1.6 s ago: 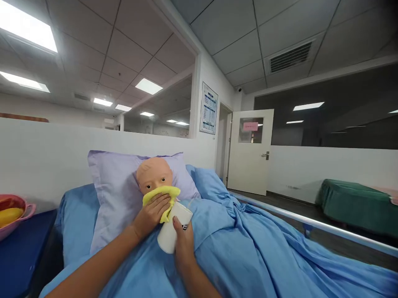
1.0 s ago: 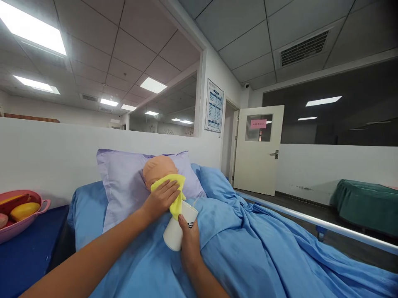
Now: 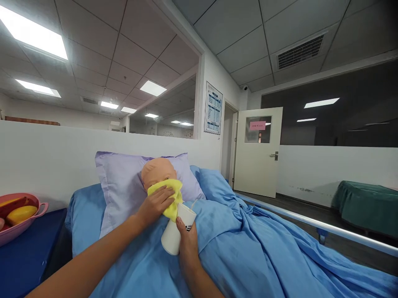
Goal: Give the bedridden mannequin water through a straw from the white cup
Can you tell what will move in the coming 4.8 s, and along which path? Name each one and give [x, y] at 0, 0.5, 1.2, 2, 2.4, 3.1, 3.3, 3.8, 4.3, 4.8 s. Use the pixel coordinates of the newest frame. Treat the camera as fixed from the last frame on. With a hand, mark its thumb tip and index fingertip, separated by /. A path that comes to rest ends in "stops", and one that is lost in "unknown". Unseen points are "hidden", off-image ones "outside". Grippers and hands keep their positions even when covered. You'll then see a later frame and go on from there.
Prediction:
yellow cloth: [169, 194] [164, 205] [133, 238] stops
white cup with dark logo: [178, 229] [177, 229] [168, 235] [168, 236] [176, 228] [174, 231] stops
clear drinking straw: [193, 204] [192, 203] [174, 206] [165, 208] [169, 203] [168, 205] [166, 207] stops
left hand: [171, 202]/[176, 199] [165, 215]/[171, 214] [138, 235]/[141, 231] [138, 237]/[142, 230] stops
right hand: [178, 216]/[182, 209] [178, 216]/[181, 211] [162, 227]/[169, 218] [164, 225]/[166, 220] [170, 218]/[171, 213] [167, 224]/[169, 217] [165, 226]/[167, 217] stops

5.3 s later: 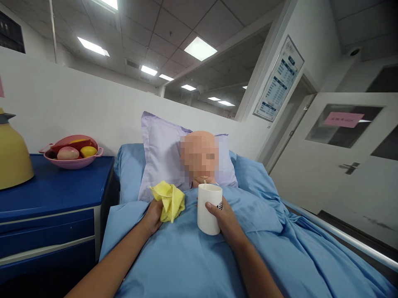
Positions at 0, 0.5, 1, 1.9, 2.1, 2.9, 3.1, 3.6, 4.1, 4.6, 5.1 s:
yellow cloth: [169, 200] [173, 199] [207, 159] [202, 191] [213, 177] [208, 185] [217, 177] [205, 185] [210, 177] [188, 189] [175, 200]
white cup with dark logo: [210, 209] [214, 209] [220, 206] [225, 206] [225, 205] [224, 205] [224, 206] [224, 205] [224, 205] [220, 205] [206, 214]
clear drinking straw: [205, 182] [212, 184] hidden hidden hidden hidden hidden hidden hidden hidden [213, 185]
left hand: [174, 201]/[174, 195] [176, 200]/[175, 194] [209, 160]/[210, 146] [200, 195]/[207, 194] [214, 182]/[224, 180] [210, 191]/[218, 190] [218, 183]/[222, 182] [204, 191]/[210, 191] [210, 186]/[211, 187] [176, 186]/[182, 184] [174, 197]/[174, 192]
right hand: [205, 200]/[203, 191] [208, 203]/[210, 191] [217, 200]/[221, 192] [227, 195]/[227, 190] [227, 195]/[227, 188] [225, 196]/[227, 188] [226, 195]/[226, 188] [224, 195]/[225, 189] [227, 194]/[226, 190] [220, 195]/[221, 191] [204, 205]/[201, 198]

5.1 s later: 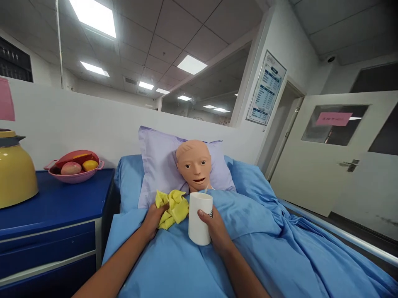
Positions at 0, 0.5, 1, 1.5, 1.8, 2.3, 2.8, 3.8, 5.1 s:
clear drinking straw: [206, 190] [199, 187] [199, 186] [199, 188] [193, 190] [193, 190] [194, 188] [200, 186] [199, 188]
right hand: [198, 209]/[196, 203] [197, 208]/[195, 202] [203, 201]/[196, 201] [195, 209]/[193, 202] [194, 209]/[193, 202] [197, 206]/[195, 202] [199, 204]/[195, 200] [204, 203]/[202, 195] [198, 207]/[200, 198]

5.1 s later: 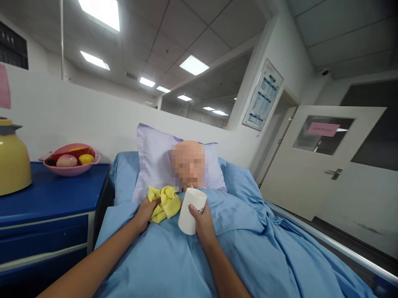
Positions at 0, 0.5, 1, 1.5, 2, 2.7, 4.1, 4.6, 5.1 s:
yellow cloth: [164, 203] [198, 162] [191, 183] [210, 178] [192, 190] [186, 196] [186, 196] [184, 198] [185, 176]
white cup with dark logo: [192, 211] [201, 209] [204, 207] [204, 209] [205, 208] [206, 208] [205, 207] [202, 208] [201, 208]
clear drinking straw: [192, 186] [206, 206] [224, 233] [250, 271] [250, 271] [249, 250] hidden hidden hidden
left hand: [164, 198]/[164, 196] [191, 167]/[194, 156] [193, 198]/[201, 196] [208, 181]/[215, 175] [190, 200]/[196, 196] outside/[246, 278] [195, 179]/[207, 176] [186, 208]/[186, 193] [177, 184]/[177, 181]
right hand: [190, 204]/[193, 197] [199, 202]/[205, 195] [203, 198]/[208, 192] [208, 198]/[209, 193] [208, 198]/[209, 193] [207, 198]/[208, 194] [204, 198]/[207, 192] [200, 199]/[204, 193] [198, 202]/[203, 193]

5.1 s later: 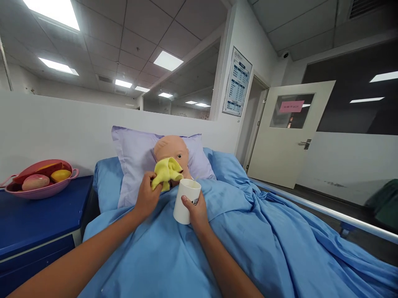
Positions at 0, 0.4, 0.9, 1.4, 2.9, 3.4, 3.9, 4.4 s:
yellow cloth: [166, 173] [185, 171] [176, 181] [177, 180] outside [9, 222] [30, 213] [28, 215]
white cup with dark logo: [187, 201] [186, 205] [188, 205] [191, 201] [142, 204] [76, 202] [77, 200] [71, 202]
clear drinking straw: hidden [201, 183] [203, 189] [208, 189] hidden [62, 182] stops
left hand: [160, 183]/[159, 180] [179, 179]/[186, 172] [172, 190]/[181, 185] [174, 189]/[182, 184] outside outside [5, 216]/[12, 206] [14, 219]/[6, 206]
right hand: [182, 195]/[187, 186] [176, 205]/[186, 188] [179, 202]/[188, 188] [188, 193]/[193, 185] [111, 195]/[129, 192] [33, 204]/[58, 192] [40, 199]/[62, 190] [36, 202]/[60, 189]

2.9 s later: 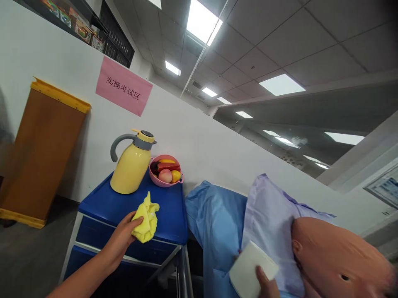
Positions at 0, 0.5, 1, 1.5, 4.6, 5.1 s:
yellow cloth: [145, 219] [148, 198] [157, 197] [155, 197] [148, 204] [148, 204]
white cup with dark logo: [252, 272] [180, 207] stops
left hand: [144, 216]/[144, 212] [150, 201]/[145, 188] [151, 194]/[153, 186] [153, 200]/[151, 185] unknown
right hand: [256, 263]/[250, 252] [173, 203]/[183, 197] stops

